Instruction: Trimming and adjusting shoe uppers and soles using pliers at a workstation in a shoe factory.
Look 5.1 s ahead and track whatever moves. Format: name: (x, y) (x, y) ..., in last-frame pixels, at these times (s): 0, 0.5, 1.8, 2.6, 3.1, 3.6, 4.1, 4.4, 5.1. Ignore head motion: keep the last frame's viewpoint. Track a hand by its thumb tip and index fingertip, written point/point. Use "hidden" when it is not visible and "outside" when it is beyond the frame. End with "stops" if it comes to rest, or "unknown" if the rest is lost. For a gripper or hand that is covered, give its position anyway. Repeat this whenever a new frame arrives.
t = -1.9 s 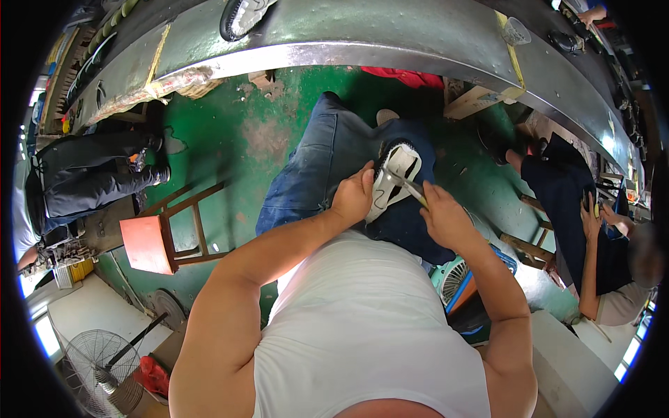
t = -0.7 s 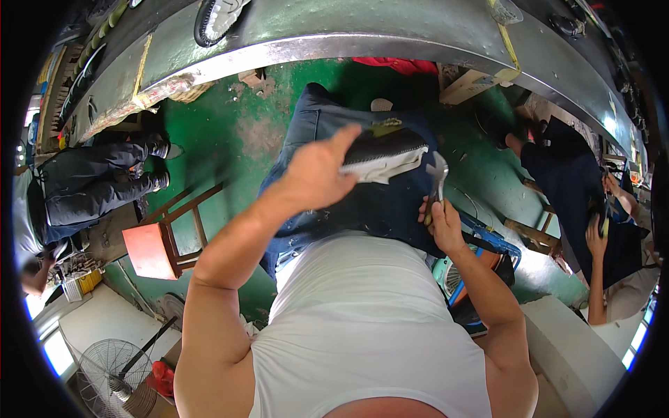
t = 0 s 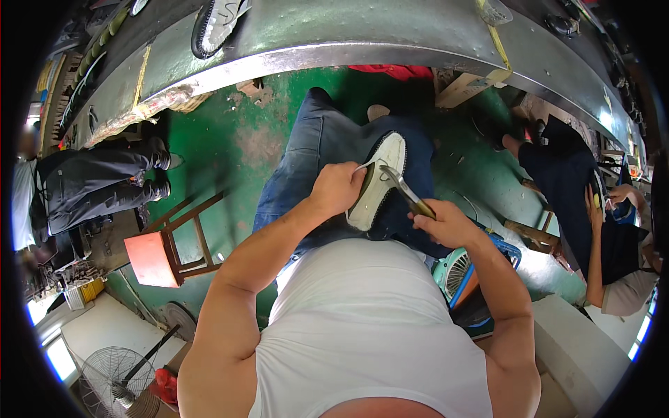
metal lasting pliers: (403, 188) (410, 184) (389, 187) (399, 149) (402, 205) (399, 212) (398, 230) (411, 224) (420, 174)
left hand: (363, 171)/(359, 172) (365, 173)/(358, 181) (372, 160)/(370, 153) (387, 168)/(375, 161) (388, 170)/(372, 161) (383, 175)/(370, 163) (387, 187)/(366, 155) (379, 212)/(355, 168) (362, 195)/(354, 155)
right hand: (416, 219)/(417, 218) (421, 212)/(420, 211) (392, 206)/(393, 216) (408, 166)/(418, 176) (420, 223)/(422, 219) (410, 221)/(414, 214) (421, 239)/(425, 231) (423, 240)/(431, 237) (417, 197)/(425, 204)

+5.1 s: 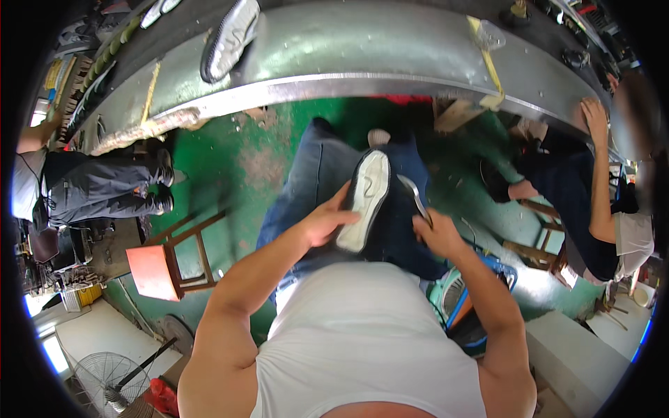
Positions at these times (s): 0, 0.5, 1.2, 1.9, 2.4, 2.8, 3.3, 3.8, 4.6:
metal lasting pliers: (416, 199) (435, 240) (435, 245) (444, 263) (435, 200) (447, 208) (392, 210) (395, 180) (390, 193)
black shoe with white insole: (364, 201) outside hidden hidden hidden outside stops
black shoe with white insole: (230, 41) (230, 41) (230, 41) (230, 41) (230, 41) (246, 43) (350, 218) (356, 172) (353, 204)
left hand: (359, 220)/(352, 181) outside (268, 240)/(255, 223) (256, 277)/(257, 267) (237, 84)/(198, 73) (239, 86)/(226, 83) (306, 46)/(306, 46) outside outside
right hand: (413, 222)/(421, 228) (423, 261)/(432, 250) (431, 266)/(436, 248) (453, 296)/(450, 282) (426, 226)/(436, 216) (435, 232)/(445, 225) (393, 223)/(397, 202) (399, 189)/(404, 174) (391, 205)/(397, 192)

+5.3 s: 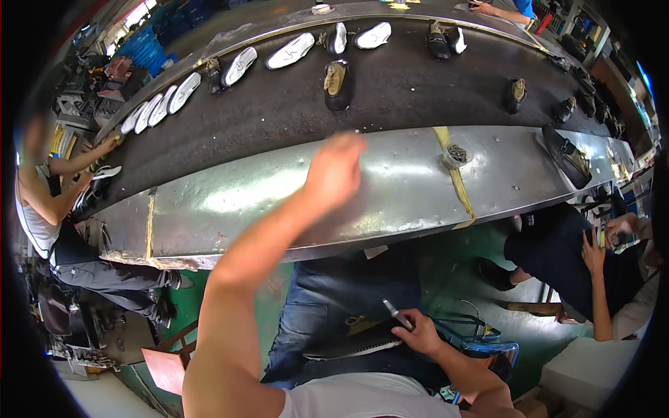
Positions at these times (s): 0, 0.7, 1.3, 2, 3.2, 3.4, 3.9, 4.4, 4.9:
metal lasting pliers: (398, 316) (415, 305) (375, 333) (372, 287) (378, 324) (375, 326) (374, 330) (373, 330) (363, 322)
black shoe with white insole: (355, 341) (348, 326) (344, 334) (351, 333) (356, 326) (354, 327) stops
left hand: (352, 158)/(362, 147) (348, 321)/(336, 286) (341, 314)/(337, 293) (343, 312)/(348, 284) (352, 297)/(353, 280) (349, 299)/(349, 282) (351, 302)/(351, 285) (344, 315)/(350, 283) (341, 323)/(347, 284)
right hand: (392, 331)/(401, 313) (408, 332)/(408, 321) (380, 357)/(375, 350) (364, 316)/(373, 296) (380, 342)/(373, 342) (380, 344)/(371, 344) (374, 339)/(367, 343) (378, 348)/(370, 344) (366, 338)/(368, 337)

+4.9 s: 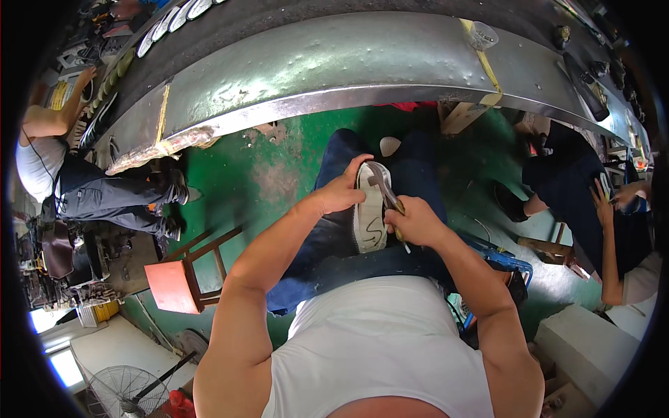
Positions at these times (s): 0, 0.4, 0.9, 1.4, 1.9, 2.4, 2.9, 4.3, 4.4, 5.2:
metal lasting pliers: (389, 195) (406, 176) (404, 195) (398, 194) (419, 231) (382, 186) (376, 201) (399, 227) stops
black shoe with white insole: (371, 208) (377, 207) (378, 206) (377, 209) (368, 191) (341, 214) (336, 167) (395, 204) stops
left hand: (364, 197)/(374, 156) (374, 170)/(380, 158) (381, 172)/(384, 159) (380, 175)/(383, 162) (371, 211)/(358, 155) (352, 243)/(332, 195) (344, 179)/(315, 138) (383, 241)/(378, 196) (385, 242)/(381, 198) (367, 198)/(373, 195)
right hand: (391, 215)/(392, 216) (405, 203)/(405, 205) (401, 211)/(395, 213) (403, 217)/(412, 215) (412, 253)/(412, 238) (359, 216)/(362, 193) (362, 216)/(369, 199) (431, 238)/(423, 217) (421, 246)/(415, 231) (414, 245)/(413, 229)

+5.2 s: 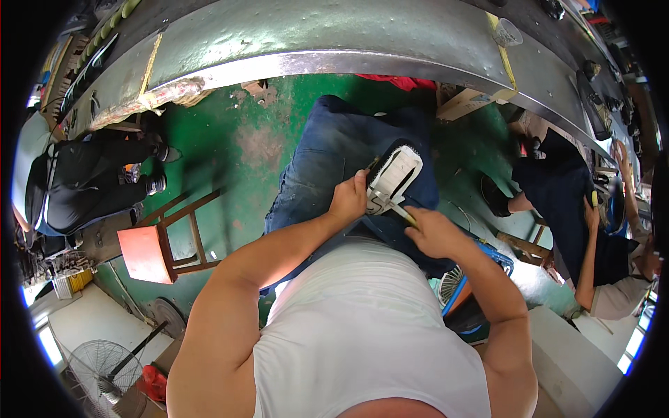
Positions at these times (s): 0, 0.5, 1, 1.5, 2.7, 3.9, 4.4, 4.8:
metal lasting pliers: (397, 209) (419, 196) (412, 179) (449, 195) (419, 196) (420, 159) (420, 188) (401, 204)
black shoe with white insole: (393, 179) (395, 181) (388, 183) (398, 159) (393, 189) (385, 188) stops
left hand: (361, 172)/(366, 169) (382, 195)/(391, 170) (369, 203)/(355, 178) (402, 166)/(398, 113) (383, 190)/(376, 188) (398, 169)/(387, 162) (395, 175)/(381, 164) (394, 172)/(384, 165)
right hand: (407, 226)/(407, 209) (429, 211)/(433, 207) (415, 194)/(419, 192) (432, 215)/(432, 205) (425, 217)/(430, 215) (423, 179)/(422, 186) (425, 209)/(429, 211) (412, 219)/(417, 210)

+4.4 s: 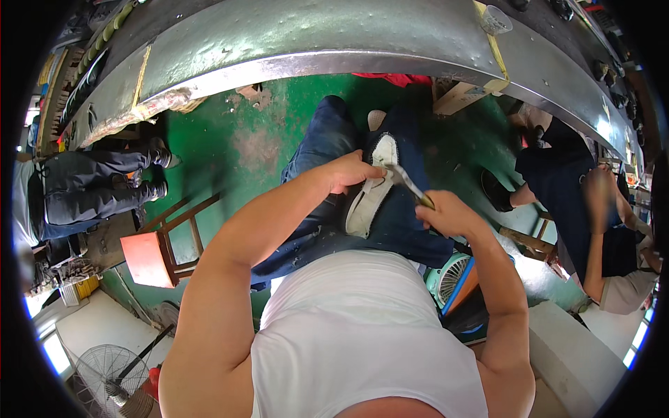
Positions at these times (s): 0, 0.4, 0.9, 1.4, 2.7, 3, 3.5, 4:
metal lasting pliers: (411, 186) (392, 202) (392, 207) (388, 204) (398, 207) (387, 214) (390, 180) (534, 88)
black shoe with white insole: (371, 186) (372, 186) (372, 185) (372, 185) (381, 185) (377, 184) (376, 184) (357, 42)
left hand: (385, 173)/(373, 162) (385, 171)/(376, 164) (384, 171)/(379, 165) (382, 172)/(373, 163) (372, 220)/(352, 165) (371, 227)/(350, 167) (371, 215)/(351, 161) (341, 68)/(336, 15)
right hand: (416, 207)/(422, 209) (404, 218)/(409, 208) (408, 224)/(409, 214) (400, 215)/(405, 210) (402, 219)/(410, 213) (392, 225)/(404, 221) (400, 190)/(410, 199) (531, 106)/(532, 101)

